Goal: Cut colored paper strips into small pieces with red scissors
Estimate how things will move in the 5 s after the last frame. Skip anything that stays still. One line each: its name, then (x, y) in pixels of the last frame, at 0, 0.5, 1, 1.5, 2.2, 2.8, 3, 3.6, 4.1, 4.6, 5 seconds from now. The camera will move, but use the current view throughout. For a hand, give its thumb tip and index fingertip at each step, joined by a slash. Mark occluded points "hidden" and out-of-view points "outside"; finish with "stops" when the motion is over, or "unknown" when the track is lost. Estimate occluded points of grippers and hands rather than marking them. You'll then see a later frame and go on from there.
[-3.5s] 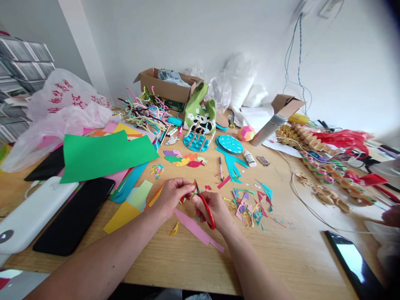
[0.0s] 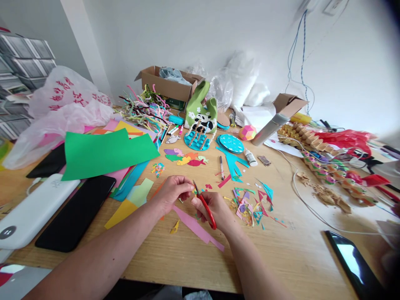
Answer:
left hand: (195, 187)/(192, 190) (193, 187)/(191, 189) (195, 188)/(191, 189) (195, 187)/(190, 190) (195, 186)/(190, 189) (194, 180)/(192, 179) (198, 187)/(193, 186) (197, 186)/(191, 188) stops

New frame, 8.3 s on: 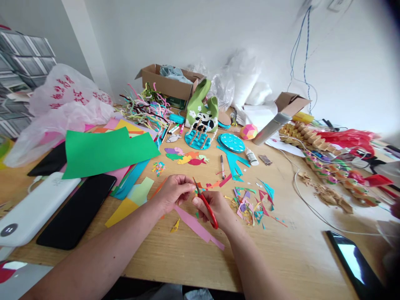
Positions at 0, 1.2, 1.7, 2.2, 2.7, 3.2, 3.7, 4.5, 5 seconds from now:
red scissors: (205, 203) (205, 203) (205, 203) (205, 203) (205, 203) (206, 203) (205, 203) (215, 195) (206, 200)
left hand: (196, 187)/(192, 188) (196, 187)/(193, 188) (196, 186)/(193, 186) (196, 187)/(193, 187) (194, 187)/(192, 188) (194, 187)/(192, 188) (195, 187)/(193, 187) (194, 189)/(198, 190) (187, 186)/(200, 166)
right hand: (188, 201)/(200, 211) (189, 203)/(200, 212) (189, 202)/(201, 212) (188, 204)/(200, 214) (189, 204)/(202, 212) (189, 203)/(202, 211) (189, 202)/(203, 209) (201, 187)/(211, 199) (193, 198)/(210, 205)

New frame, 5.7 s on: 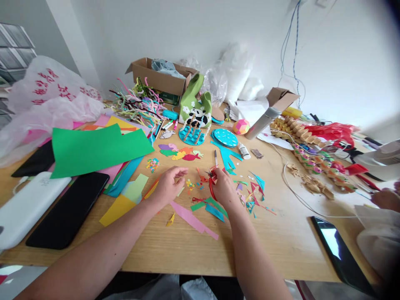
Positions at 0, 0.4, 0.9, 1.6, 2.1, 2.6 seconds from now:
red scissors: (211, 183) (208, 183) (207, 184) (222, 183) stops
left hand: (182, 178)/(189, 171) (183, 179)/(189, 174) (183, 181)/(191, 174) (182, 180)/(190, 174) (184, 180)/(191, 171) (196, 189)/(198, 185)
right hand: (214, 180)/(210, 177) (210, 180)/(208, 180) (210, 181)/(207, 181) (222, 178)/(220, 178) (216, 179)/(217, 180) (201, 186)/(209, 183)

